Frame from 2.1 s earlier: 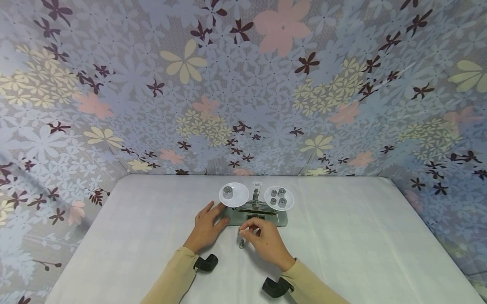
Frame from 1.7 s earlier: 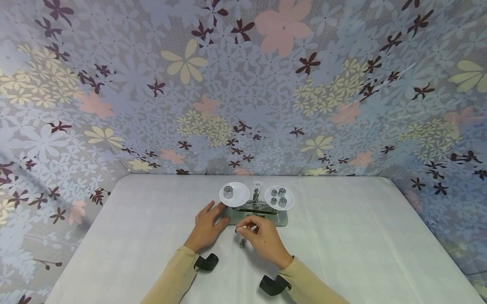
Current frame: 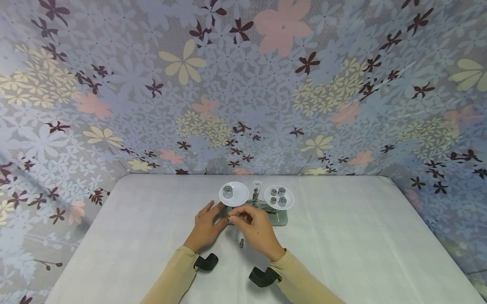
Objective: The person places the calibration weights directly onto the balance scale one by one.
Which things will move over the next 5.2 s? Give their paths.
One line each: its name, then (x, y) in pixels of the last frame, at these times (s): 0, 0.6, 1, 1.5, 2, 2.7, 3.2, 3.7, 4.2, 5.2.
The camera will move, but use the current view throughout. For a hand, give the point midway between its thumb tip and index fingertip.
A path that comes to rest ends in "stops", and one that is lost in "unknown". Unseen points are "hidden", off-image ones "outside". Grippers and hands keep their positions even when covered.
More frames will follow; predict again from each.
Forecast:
medium steel calibration weight: (230, 222) (228, 217) (228, 210) (229, 205) (229, 202) stops
right hand: (236, 216) (235, 213) (235, 207) (236, 202) (235, 199) (234, 197) (234, 197) (236, 196) (241, 203) (246, 219)

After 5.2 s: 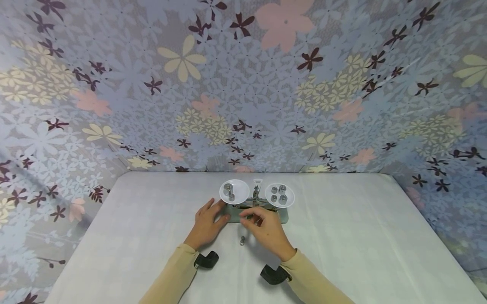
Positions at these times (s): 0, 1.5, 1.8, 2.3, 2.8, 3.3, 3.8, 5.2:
small steel calibration weight: (241, 242) (241, 242) (241, 242) (241, 242) (241, 242) (240, 242) (240, 240) (238, 227)
right hand: (246, 217) (245, 241) (245, 241) (244, 240) (245, 241) (246, 241) (246, 236) (245, 224)

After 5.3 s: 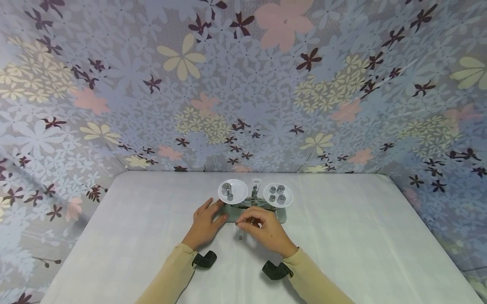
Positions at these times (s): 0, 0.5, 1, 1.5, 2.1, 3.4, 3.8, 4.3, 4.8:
small steel calibration weight: (237, 225) (239, 214) (239, 207) (239, 202) (238, 199) stops
right hand: (244, 222) (247, 212) (246, 206) (246, 200) (244, 195) stops

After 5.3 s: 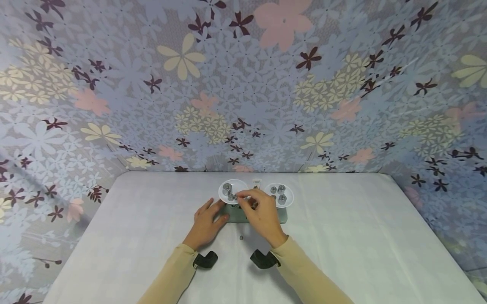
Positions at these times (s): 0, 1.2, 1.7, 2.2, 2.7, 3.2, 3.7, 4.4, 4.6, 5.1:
right hand: (243, 196) (243, 213) (243, 218) (243, 221) (243, 227) (244, 230) (246, 234) stops

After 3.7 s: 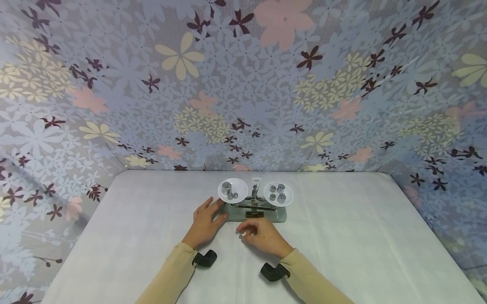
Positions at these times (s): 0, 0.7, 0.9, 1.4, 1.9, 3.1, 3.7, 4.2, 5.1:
tiny steel calibration weight: (240, 236) (239, 236) (239, 237) (239, 236) (239, 236) (239, 233) (239, 230) (239, 227) (238, 220)
right hand: (246, 233) (246, 235) (246, 236) (245, 235) (245, 235) (245, 231) (246, 229) (245, 226) (244, 218)

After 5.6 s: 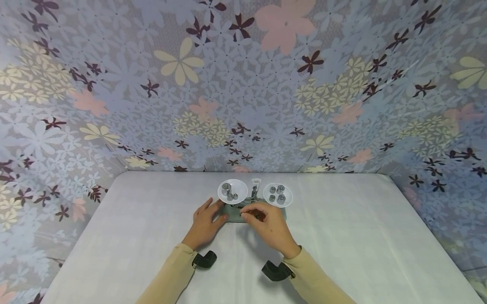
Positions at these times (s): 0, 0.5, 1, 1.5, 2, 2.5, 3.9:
tiny steel calibration weight: (241, 215) (243, 207) (242, 202) (243, 197) (242, 196) (240, 195) hidden
right hand: (247, 213) (248, 206) (249, 201) (249, 195) stops

